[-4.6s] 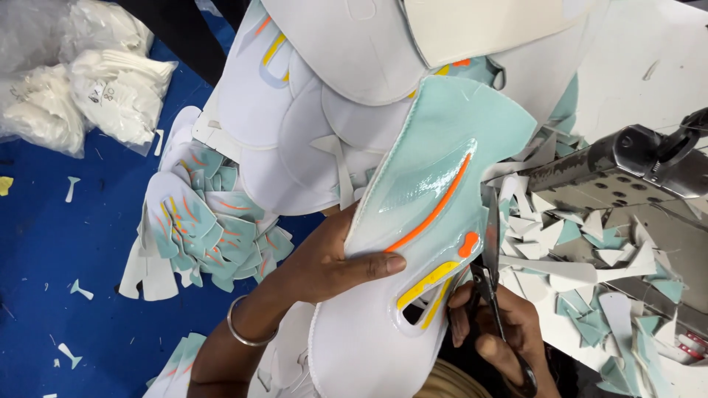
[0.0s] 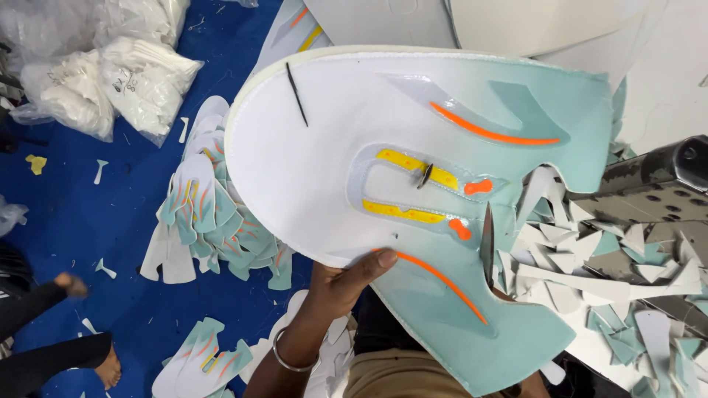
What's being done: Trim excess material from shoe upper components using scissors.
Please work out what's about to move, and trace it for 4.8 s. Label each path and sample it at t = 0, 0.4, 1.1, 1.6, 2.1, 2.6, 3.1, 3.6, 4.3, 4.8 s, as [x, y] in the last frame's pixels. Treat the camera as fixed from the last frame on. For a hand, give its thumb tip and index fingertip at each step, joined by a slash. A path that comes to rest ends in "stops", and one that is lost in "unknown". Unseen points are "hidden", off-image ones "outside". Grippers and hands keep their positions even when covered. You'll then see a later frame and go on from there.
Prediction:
black-handled scissors: hidden hidden [482, 274] [489, 293] [480, 301] [476, 290] [495, 320] [499, 320] [491, 304] [490, 292]
white and mint shoe upper with black mark: [409, 182] [417, 183] [418, 202] [446, 209] [446, 210] [455, 212] [479, 225] [492, 228] [481, 221] [477, 226]
left hand: [388, 261]/[388, 242] [387, 264]/[388, 243] [371, 262]/[371, 230] [382, 262]/[385, 235] [380, 257]/[387, 225] [392, 257]/[397, 206] [402, 295]/[413, 241] [405, 296]/[414, 252] [399, 286]/[407, 240] [401, 297]/[413, 261]

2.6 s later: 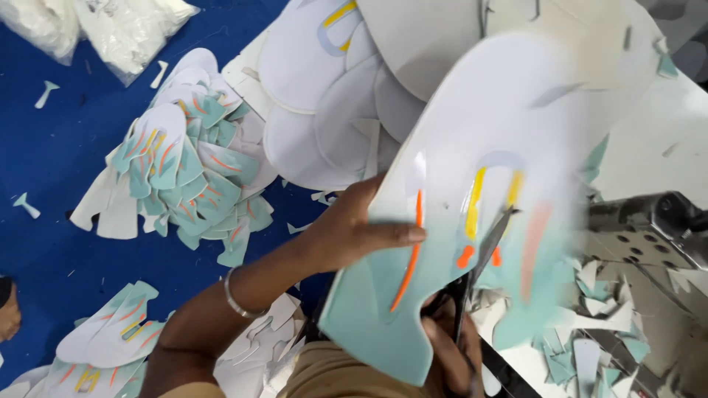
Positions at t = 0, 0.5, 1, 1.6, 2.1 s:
black-handled scissors: [469, 282] [497, 306] [491, 310] [482, 296] [481, 286]
white and mint shoe upper with black mark: [487, 199] [509, 214] [516, 220] [508, 211] [502, 216]
left hand: [420, 229]/[424, 186] [425, 266]/[437, 220] [425, 268]/[433, 232] [423, 257]/[428, 219] [422, 269]/[429, 240]
right hand: [431, 320]/[429, 296] [514, 385]/[454, 311] [487, 368]/[461, 300] [448, 340]/[449, 326] [442, 325]/[443, 312]

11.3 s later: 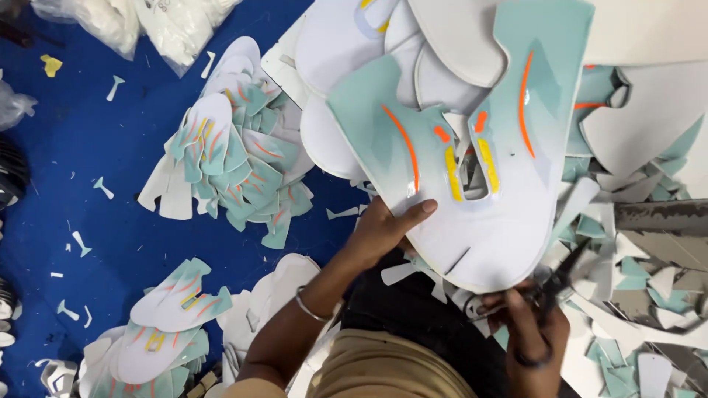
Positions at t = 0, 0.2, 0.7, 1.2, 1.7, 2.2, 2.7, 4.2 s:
black-handled scissors: [548, 290] [541, 271] [541, 270] [538, 264] [526, 257] [539, 262] hidden [490, 262]
white and mint shoe upper with black mark: [470, 166] [469, 166] [466, 166] [465, 160] [442, 88] [204, 153] stops
white and mint shoe upper: [456, 39] [456, 39] [456, 39] [456, 39] [456, 39] [456, 39] outside [470, 192]
left hand: [429, 209]/[423, 197] [403, 231]/[382, 238] [403, 130]/[404, 134] [355, 148]/[347, 130] [349, 139]/[354, 126] [309, 135]/[298, 113] outside [428, 259]/[428, 247]
right hand: [517, 295]/[508, 283] [498, 271]/[501, 282] [498, 269]/[501, 280] [495, 264]/[499, 277] [495, 256]/[495, 264] [500, 268]/[499, 271] unknown

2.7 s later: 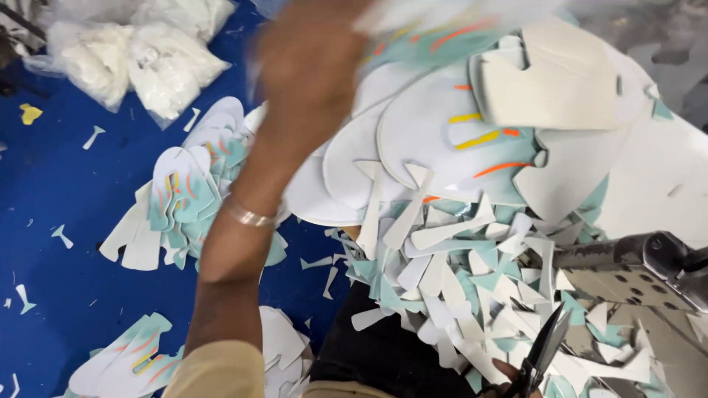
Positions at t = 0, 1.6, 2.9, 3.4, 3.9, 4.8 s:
black-handled scissors: hidden [460, 288] [477, 333] [468, 327] [485, 338] [490, 322]
white and mint shoe upper: [442, 28] [440, 218] [491, 250] [485, 249] [520, 261] [507, 261]
left hand: [349, 32]/[353, 20] [406, 277]/[405, 267] [412, 272]/[418, 252] [412, 269]/[418, 235] [418, 285]/[428, 226] [419, 292]/[419, 229]

